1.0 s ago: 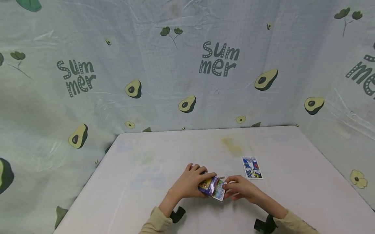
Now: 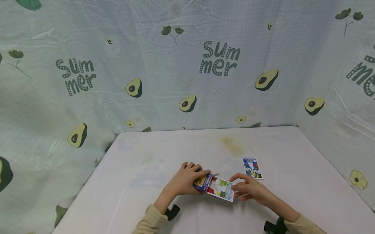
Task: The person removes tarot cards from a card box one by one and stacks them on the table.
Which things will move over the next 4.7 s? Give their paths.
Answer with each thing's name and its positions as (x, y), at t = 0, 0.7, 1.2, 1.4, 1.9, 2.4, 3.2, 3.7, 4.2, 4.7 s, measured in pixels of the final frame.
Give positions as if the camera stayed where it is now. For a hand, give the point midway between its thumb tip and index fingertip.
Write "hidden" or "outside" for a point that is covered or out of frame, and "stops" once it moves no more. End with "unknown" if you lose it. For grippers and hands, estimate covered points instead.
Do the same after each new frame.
tarot card with white figure and red drapes: (220, 189) (223, 189) (231, 187) (234, 184) (239, 176) (243, 173) (248, 166) (251, 165) (253, 166) (254, 167)
right hand: (227, 183) (233, 184) (241, 183) (244, 181) (251, 176) (253, 176) (255, 171) (258, 171) stops

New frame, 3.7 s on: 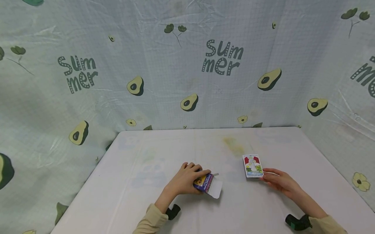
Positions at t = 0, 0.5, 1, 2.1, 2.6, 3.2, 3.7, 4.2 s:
right hand: (260, 172) (262, 172) (262, 173) (264, 173) (264, 174) (258, 169) (250, 170) (243, 173)

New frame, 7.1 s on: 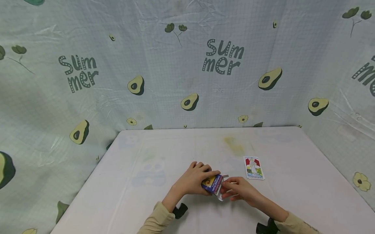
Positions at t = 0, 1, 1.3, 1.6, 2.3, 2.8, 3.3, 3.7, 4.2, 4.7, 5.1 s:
purple tarot card box: (212, 183) (212, 185) (212, 185) (211, 185) (210, 186) (208, 186) (208, 185) (206, 185) (205, 184) stops
tarot card with figure in blue tunic: hidden (219, 190) (221, 191) (221, 190) (222, 191) (224, 191) (224, 191) (229, 193) (234, 190) (238, 185) (242, 177)
left hand: (214, 184) (214, 185) (213, 185) (213, 185) (212, 186) (210, 186) (209, 186) (208, 185) stops
right hand: (219, 184) (218, 185) (219, 184) (221, 185) (226, 186) (230, 186) (233, 187) (240, 188) (246, 186) (249, 181) (252, 179)

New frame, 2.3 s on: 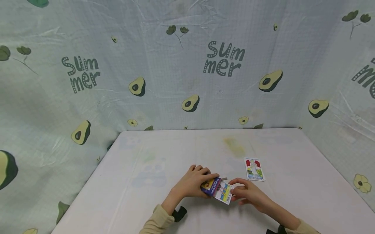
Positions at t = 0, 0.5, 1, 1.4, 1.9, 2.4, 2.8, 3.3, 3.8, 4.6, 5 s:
tarot card with figure in blue tunic: (223, 192) (224, 192) (225, 192) (230, 194) (235, 191) (239, 186) (243, 179) (249, 170) (250, 168) (253, 165) (254, 167)
right hand: (226, 187) (230, 187) (234, 188) (241, 189) (246, 187) (250, 182) (253, 180) (255, 176) (256, 173) (258, 172) (260, 173)

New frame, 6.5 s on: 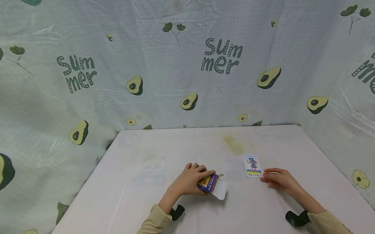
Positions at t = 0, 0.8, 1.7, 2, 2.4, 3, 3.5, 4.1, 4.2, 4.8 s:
right hand: (261, 173) (246, 177) (233, 180) (230, 182) (226, 184) (220, 187) (216, 185) stops

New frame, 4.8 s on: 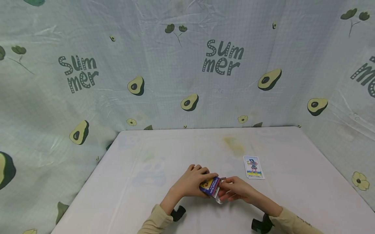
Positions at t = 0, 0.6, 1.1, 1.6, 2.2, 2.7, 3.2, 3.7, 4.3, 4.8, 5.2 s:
yellow Fool tarot card: hidden (218, 192) (218, 191) (219, 191) (221, 191) (223, 191) (226, 192) (227, 193) (232, 193) (237, 189) (240, 186)
right hand: (216, 187) (217, 185) (218, 185) (222, 185) (227, 186) (232, 187) (236, 188) (239, 188) (243, 188) (247, 185) (252, 183)

